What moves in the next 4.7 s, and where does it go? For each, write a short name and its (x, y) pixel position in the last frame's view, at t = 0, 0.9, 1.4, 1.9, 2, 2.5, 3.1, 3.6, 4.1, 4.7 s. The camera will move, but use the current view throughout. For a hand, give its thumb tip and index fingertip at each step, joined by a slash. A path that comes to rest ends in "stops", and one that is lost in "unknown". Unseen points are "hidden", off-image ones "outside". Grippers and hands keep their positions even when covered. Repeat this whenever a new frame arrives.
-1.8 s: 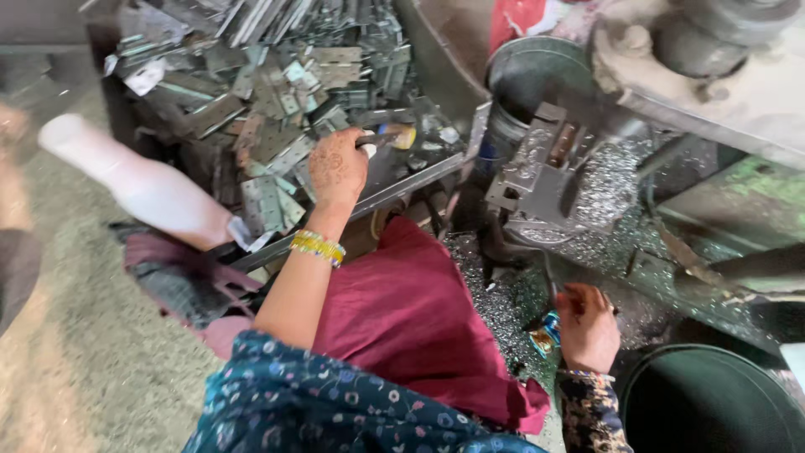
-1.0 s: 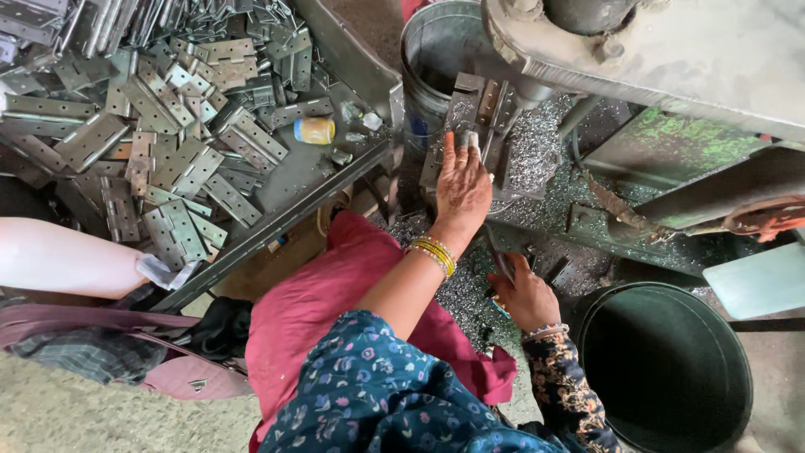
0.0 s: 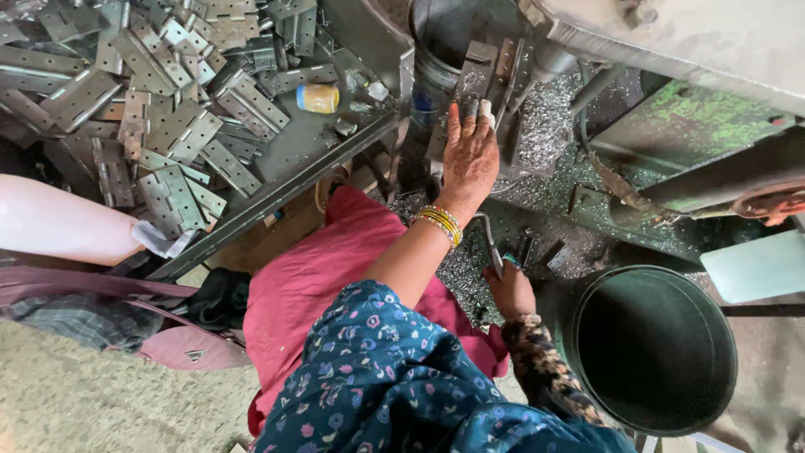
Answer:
bent metal lever handle: (493, 254) (494, 254) (500, 248) (499, 230) (502, 233) (504, 241) (492, 255) (501, 244) (505, 241) (510, 234)
steel hinges: (497, 117) (501, 98) (507, 87) (504, 105) (503, 108) (499, 127) (495, 128) (503, 105) (505, 89) (502, 88)
left hand: (490, 143)/(487, 116) (492, 128)/(492, 106) (498, 113)/(498, 90) (507, 146)/(511, 121) (521, 134)/(520, 118) (493, 168)/(485, 153) (493, 154)/(485, 128) (488, 133)/(488, 113) (495, 119)/(493, 105) (267, 123)/(247, 105)
right hand: (489, 264)/(502, 270) (483, 268)/(496, 270) (490, 268)/(505, 265) (503, 242)/(514, 231) (502, 243)/(514, 231) (495, 247)/(514, 231) (484, 268)/(498, 268) (498, 266)/(507, 267) (498, 265)/(514, 266) (502, 251)/(518, 256)

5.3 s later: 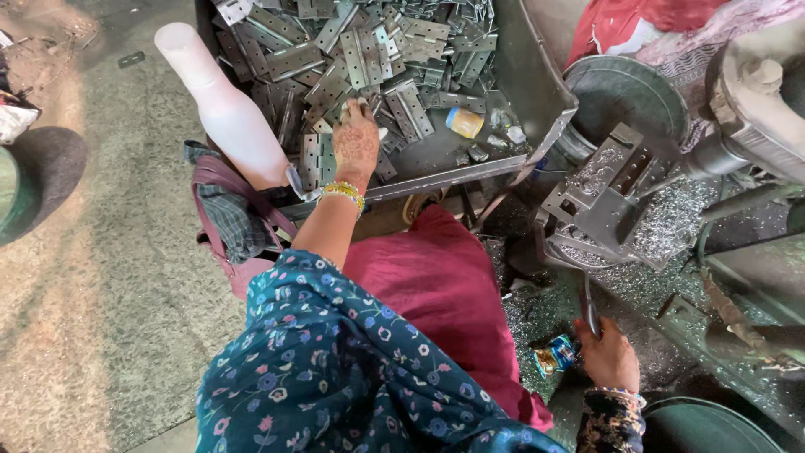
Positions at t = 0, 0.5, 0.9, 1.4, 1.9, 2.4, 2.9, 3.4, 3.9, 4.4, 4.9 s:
bent metal lever handle: (591, 312) (582, 316) (579, 317) (580, 319) (578, 322) (566, 327) (565, 325) (576, 321) (579, 307) (584, 311) (581, 318)
steel hinges: (636, 174) (636, 174) (636, 174) (645, 173) (655, 164) (657, 158) hidden hidden hidden hidden hidden
steel hinges: (358, 116) (564, 212) (589, 218) (607, 212) (615, 206) (616, 200) (622, 189) (636, 179) (623, 201) (618, 204) (614, 207)
left hand: (367, 120)/(362, 106) (552, 196)/(568, 179) (590, 246)/(592, 214) (616, 233)/(608, 202) (608, 221)/(608, 202) (608, 221)/(611, 200) (605, 215)/(608, 201) (614, 204)/(615, 189) (613, 233)/(611, 200) (628, 230)/(621, 225) (606, 230)/(598, 221)
right hand: (579, 320)/(594, 325) (571, 325)/(588, 332) (568, 325)/(587, 327) (566, 334)/(585, 336) (559, 338)/(571, 347) (556, 340)/(568, 347) (555, 340)/(567, 347) (559, 340)/(571, 346) (590, 324)/(608, 320) (587, 316)/(598, 312) (571, 327)/(590, 320)

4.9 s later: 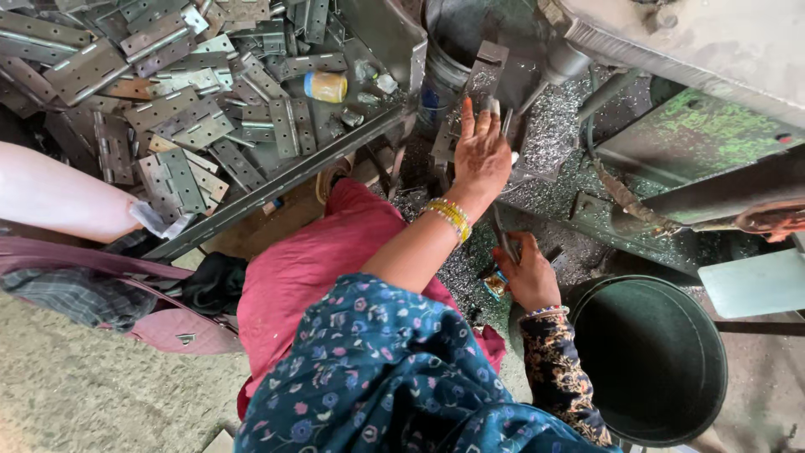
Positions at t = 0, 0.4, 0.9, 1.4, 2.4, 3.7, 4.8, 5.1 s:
bent metal lever handle: (506, 243) (494, 254) (503, 246) (506, 245) (502, 246) (495, 254) (499, 248) (501, 246)
steel hinges: (506, 126) (503, 128) (511, 108) (519, 91) (520, 87) (519, 80) hidden hidden
steel hinges: hidden hidden hidden hidden (267, 91) (496, 135) (508, 104) (508, 97)
left hand: (502, 153)/(493, 146) (497, 157)/(491, 128) (495, 136)/(492, 127) (505, 120)/(500, 106) (281, 110)/(280, 95) (493, 155)/(488, 136) (497, 132)/(495, 107) (495, 129)/(494, 104)
right hand: (500, 255)/(515, 241) (483, 272)/(498, 272) (493, 267)/(508, 270) (496, 266)/(513, 270) (490, 261)/(505, 265) (481, 273)/(489, 272) (488, 271)/(495, 271) (487, 267)/(501, 268)

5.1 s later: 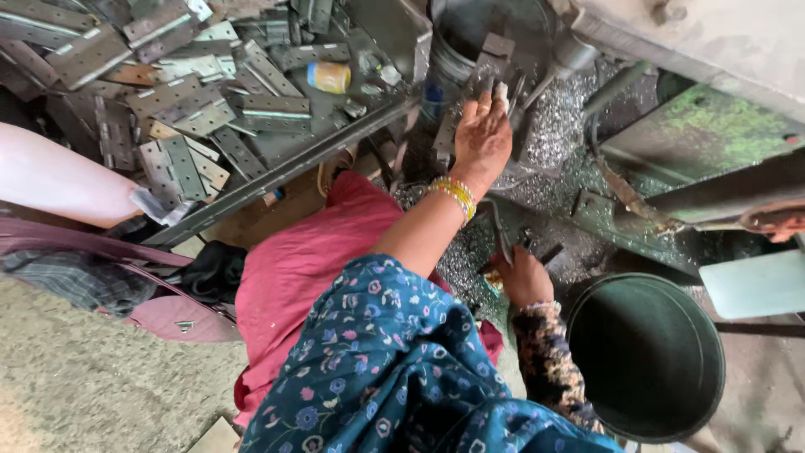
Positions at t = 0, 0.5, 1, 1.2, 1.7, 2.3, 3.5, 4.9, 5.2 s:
bent metal lever handle: (503, 242) (501, 244) (492, 255) (500, 245) (501, 231) (502, 236) (494, 250) (511, 241) (509, 238)
steel hinges: (514, 91) (522, 82) (523, 79) (524, 83) (516, 102) (506, 125) (513, 107) (522, 78) (522, 78)
steel hinges: hidden hidden hidden hidden hidden hidden hidden (264, 69) (275, 85)
left hand: (501, 122)/(501, 98) (505, 116)/(504, 95) (512, 103)/(512, 82) (512, 103)/(514, 84) (525, 130)/(528, 107) (509, 160)/(492, 133) (501, 132)/(499, 112) (279, 113)/(277, 78) (273, 118)/(265, 86)
right hand: (489, 262)/(503, 263) (490, 262)/(505, 264) (485, 267)/(496, 264) (492, 263)/(506, 261) (491, 246)/(509, 250) (491, 248)/(512, 249) (484, 262)/(497, 263) (499, 253)/(512, 256) (499, 252)/(513, 254)

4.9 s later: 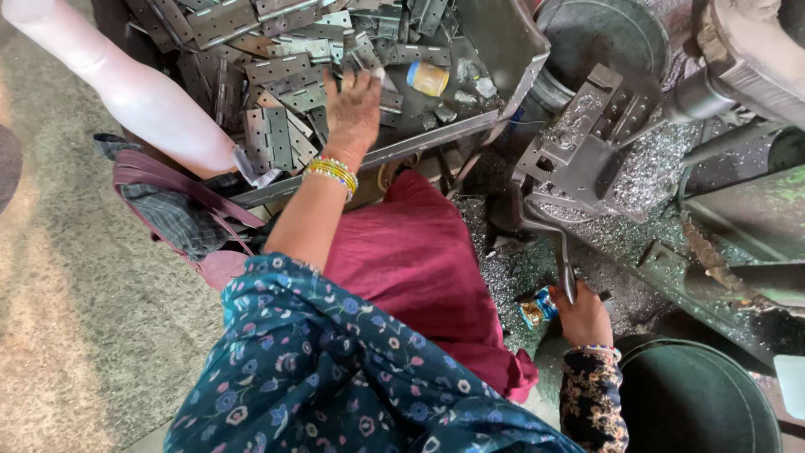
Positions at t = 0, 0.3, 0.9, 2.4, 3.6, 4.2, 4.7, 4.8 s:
bent metal lever handle: (567, 277) (565, 273) (555, 263) (562, 271) (544, 281) (560, 273) (541, 281) (542, 281)
steel hinges: (628, 116) (628, 116) (628, 116) (621, 117) (638, 94) hidden hidden hidden
steel hinges: (366, 60) (371, 76) (364, 60) (579, 162) (596, 139) (613, 116) (616, 115) (617, 110)
left hand: (369, 104)/(375, 71) (363, 108)/(363, 76) (377, 91)/(380, 84) (579, 191)/(571, 170) (581, 164)/(584, 147) (596, 143)/(601, 124) (600, 140)/(605, 116) (599, 133)/(606, 106)
right hand: (553, 286)/(565, 292) (552, 285)/(565, 290) (544, 275)/(559, 279) (548, 280)/(569, 283) (534, 294)/(544, 297) (543, 293)/(554, 296) (531, 297)/(540, 294) (527, 294)/(541, 296)

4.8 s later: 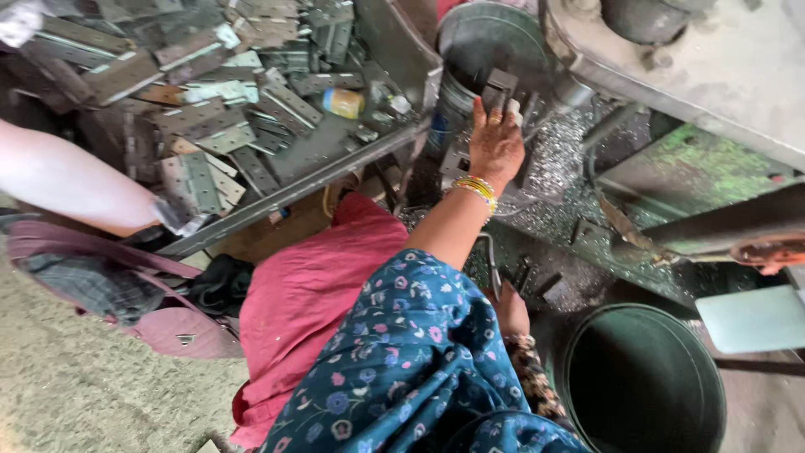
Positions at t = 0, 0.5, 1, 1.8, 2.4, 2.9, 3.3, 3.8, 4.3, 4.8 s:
bent metal lever handle: (494, 277) (504, 254) (503, 257) (504, 269) (493, 279) (493, 278) (495, 279) (505, 275) (504, 266) (496, 265)
steel hinges: (525, 111) (495, 177) (499, 157) (508, 149) (517, 138) (520, 129) (523, 114) stops
steel hinges: hidden hidden hidden (288, 105) (288, 105) (288, 105) (288, 105) (285, 101) (297, 117) (291, 124)
left hand: (511, 132)/(512, 109) (486, 195)/(494, 178) (500, 181)/(493, 158) (510, 180)/(498, 149) (504, 166)/(503, 143) (503, 154)/(503, 132) (517, 140)/(515, 119) (307, 118)/(305, 92) (325, 143)/(303, 110) (315, 142)/(303, 124)
right hand: (483, 292)/(496, 291) (493, 269)/(512, 268) (494, 268)/(511, 270) (493, 282)/(510, 283) (483, 291)/(496, 293) (479, 293)/(489, 293) (486, 293)/(497, 295) (492, 291)/(506, 291) (494, 281)/(506, 283) (485, 277)/(500, 281)

